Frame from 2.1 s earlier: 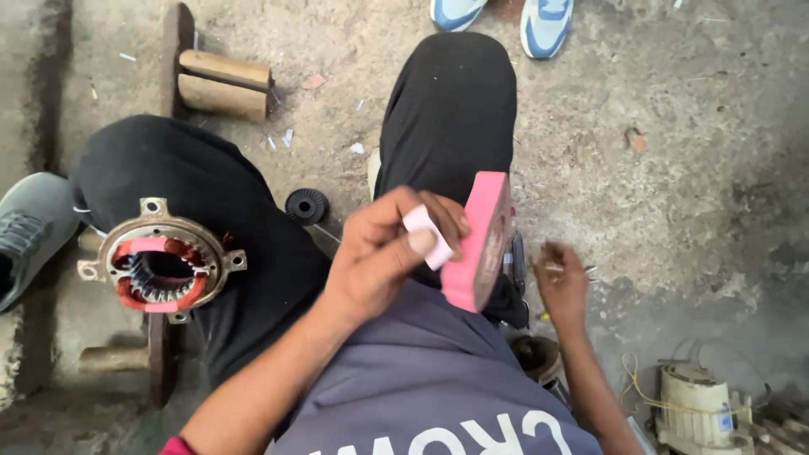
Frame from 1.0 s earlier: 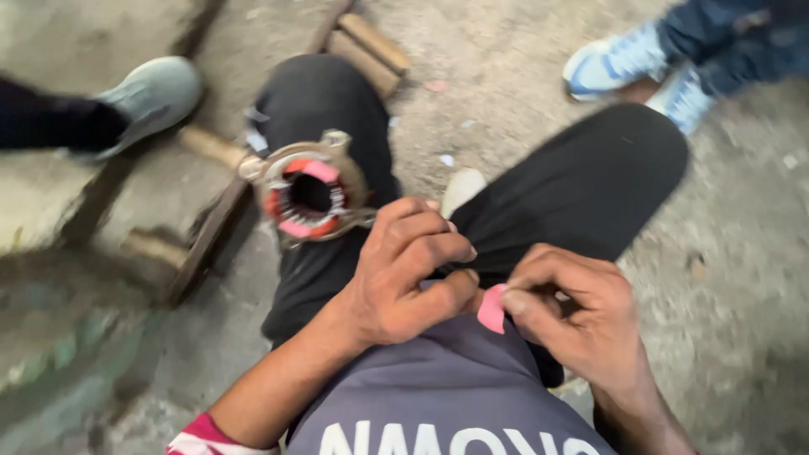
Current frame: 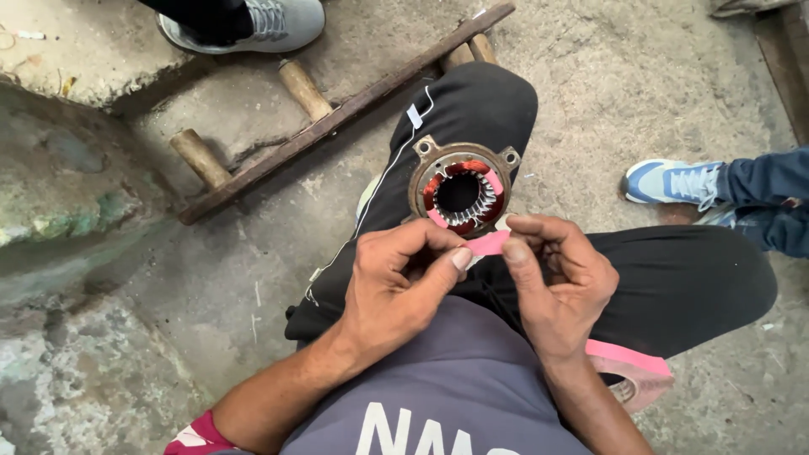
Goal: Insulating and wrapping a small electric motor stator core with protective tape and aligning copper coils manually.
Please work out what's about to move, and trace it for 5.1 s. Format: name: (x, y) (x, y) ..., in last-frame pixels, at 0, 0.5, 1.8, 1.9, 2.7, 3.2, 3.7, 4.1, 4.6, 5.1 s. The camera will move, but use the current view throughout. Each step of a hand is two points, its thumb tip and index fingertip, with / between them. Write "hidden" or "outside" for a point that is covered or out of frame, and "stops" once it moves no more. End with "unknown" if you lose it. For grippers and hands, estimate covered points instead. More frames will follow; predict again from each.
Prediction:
short strip of pink tape: (487, 244) (480, 257) (469, 194) (466, 188) (467, 180) (468, 172) (463, 173) (467, 175) (461, 182) (479, 181)
left hand: (463, 254)/(463, 253) (456, 260)/(453, 254) (449, 197)/(440, 189) (445, 191)/(438, 183) (451, 188)/(440, 184) (455, 182)/(440, 180) (455, 181)/(445, 157) (461, 184)/(459, 162) (455, 188)/(457, 168) (457, 187)/(455, 175)
right hand: (508, 243)/(515, 228) (465, 275)/(493, 235) (480, 206)/(499, 197) (477, 202)/(497, 192) (484, 188)/(504, 192) (486, 180)/(516, 178) (487, 179)/(488, 153) (486, 183)/(482, 151) (483, 183)/(498, 182) (485, 187)/(491, 169)

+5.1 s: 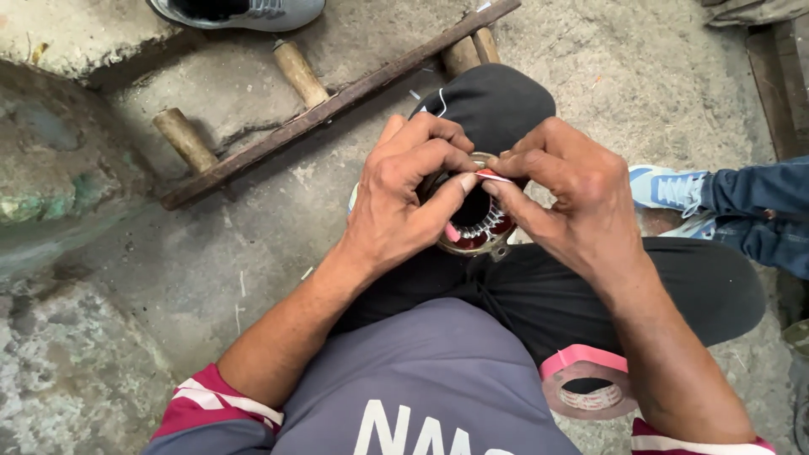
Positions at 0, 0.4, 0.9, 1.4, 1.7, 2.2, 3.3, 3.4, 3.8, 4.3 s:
round metal motor stator with copper coils: (475, 202) (472, 201) (471, 196) (466, 204) (469, 208) (462, 205) (457, 194) (463, 191) (472, 181) (475, 180)
short strip of pink tape: (488, 177) (478, 175) (470, 169) (468, 175) (477, 184) (465, 183) (466, 172) (472, 167) (470, 148) (471, 158)
left hand: (465, 182)/(465, 169) (460, 166)/(460, 146) (460, 193)/(464, 164) (455, 189)/(459, 173) (456, 184)/(457, 171) (458, 182)/(450, 162) (411, 150)/(432, 129) (409, 146)/(429, 128) (403, 149)/(413, 137) (395, 179)/(398, 164)
right hand: (492, 183)/(500, 165) (494, 173)/(496, 160) (490, 181)/(490, 167) (479, 182)/(482, 167) (478, 201)/(491, 162) (482, 184)/(487, 153) (486, 239)/(479, 219) (494, 229)/(485, 213) (517, 196)/(505, 185) (519, 172)/(506, 152)

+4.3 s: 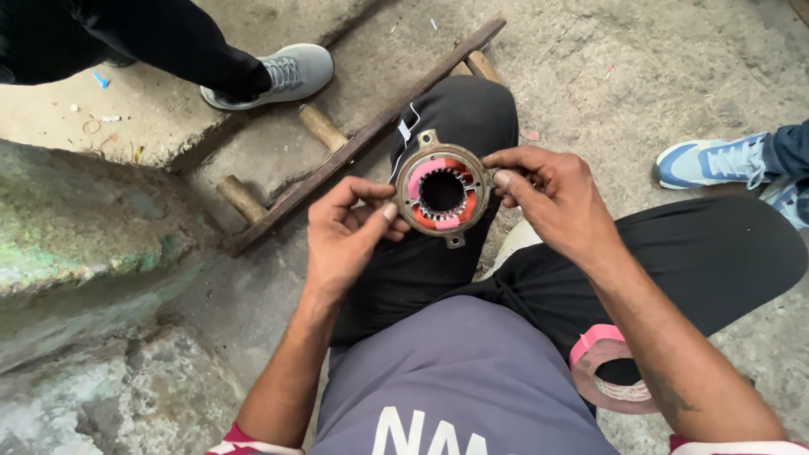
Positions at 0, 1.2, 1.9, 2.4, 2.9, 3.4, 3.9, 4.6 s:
roll of pink tape: (617, 370) (617, 370) (617, 370) (617, 370) (631, 361) (623, 351) (607, 312) (583, 300)
left hand: (389, 205)/(391, 191) (397, 213)/(403, 191) (400, 213)/(404, 189) (397, 213)/(401, 188) (362, 196)/(358, 172) (553, 377)/(581, 309) (594, 382)/(595, 330) (581, 372)/(575, 320)
right hand: (502, 177)/(487, 162) (511, 215)/(537, 169) (462, 175)/(470, 157) (499, 184)/(515, 145) (681, 384)/(712, 351) (640, 354)/(676, 323) (630, 352)/(669, 337) (602, 331)/(634, 310)

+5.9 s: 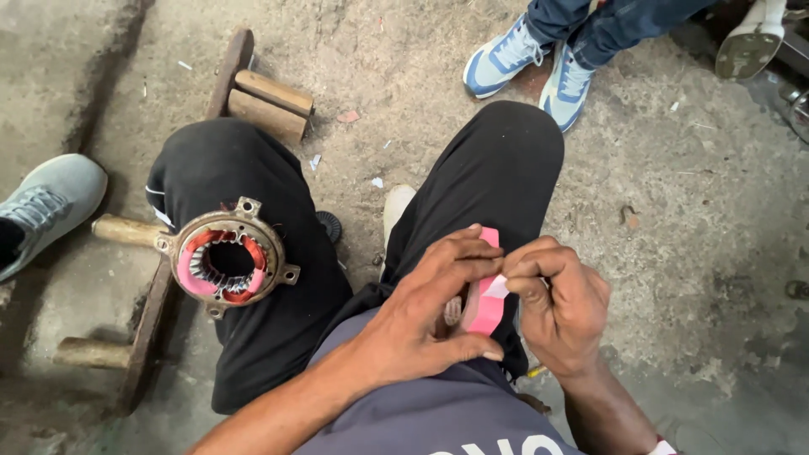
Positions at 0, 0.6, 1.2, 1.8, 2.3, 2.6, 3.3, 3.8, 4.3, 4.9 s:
roll of pink tape: (478, 284) (486, 305) (500, 307) (496, 315) (489, 323) (485, 325) (501, 331) (508, 332) (503, 318) (510, 323)
large metal scissors: hidden hidden (588, 315) (514, 326) (552, 308) (611, 318) (623, 358) (633, 349) (616, 314) (593, 342)
short strip of pink tape: hidden hidden hidden hidden hidden hidden hidden (520, 324) (502, 303) (488, 329)
left hand: (496, 357)/(497, 266) (503, 395)/(495, 293) (497, 324)/(497, 318) (488, 316)/(488, 308) (487, 312)/(477, 310) (480, 305)/(467, 307) (502, 327)/(492, 318) (512, 336)/(509, 326) (494, 307)/(492, 299) (488, 331)/(488, 325)
right hand: (506, 271)/(520, 270) (510, 282)/(523, 279) (650, 268)/(653, 256) (489, 367)/(503, 357) (536, 330)/(534, 331) (589, 371)/(610, 321) (642, 429)/(642, 357) (629, 411)/(627, 340) (581, 343)/(606, 323) (539, 318)/(560, 296)

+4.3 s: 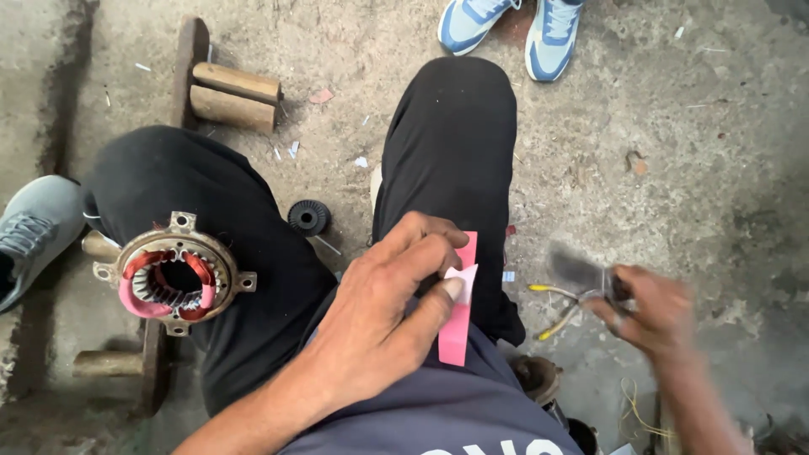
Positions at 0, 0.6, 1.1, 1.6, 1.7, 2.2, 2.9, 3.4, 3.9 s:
round metal motor stator with copper coils: (176, 276) (176, 276) (176, 276) (176, 276) (176, 276) (176, 276) (198, 278) (207, 262) (186, 277)
roll of pink tape: (458, 301) (470, 305) (475, 304) (464, 288) (463, 286) (410, 311) stops
large metal scissors: (594, 278) (564, 314) (564, 314) hidden hidden hidden hidden hidden hidden
short strip of pink tape: (131, 300) (131, 300) (131, 300) (131, 300) (131, 300) (131, 300) (163, 298) (178, 284) (163, 298)
short strip of pink tape: (460, 283) (448, 313) (433, 310) (405, 290) (404, 303) (392, 301) (296, 285) (284, 256) (248, 300)
left hand: (451, 289)/(449, 280) (448, 315)/(447, 309) (435, 319)/(437, 318) (388, 282)/(373, 266) (398, 288)/(358, 270) (368, 298)/(299, 277) (249, 313)/(107, 255) (261, 311)/(104, 279) (236, 323)/(215, 324)
right hand: (585, 302)/(612, 278) (540, 281)/(560, 255) (472, 267)/(477, 238) (501, 282)/(518, 236) (497, 286)/(513, 232) (397, 274)/(402, 265) (300, 271)/(303, 274) (295, 247)/(296, 249) (272, 293)/(270, 282)

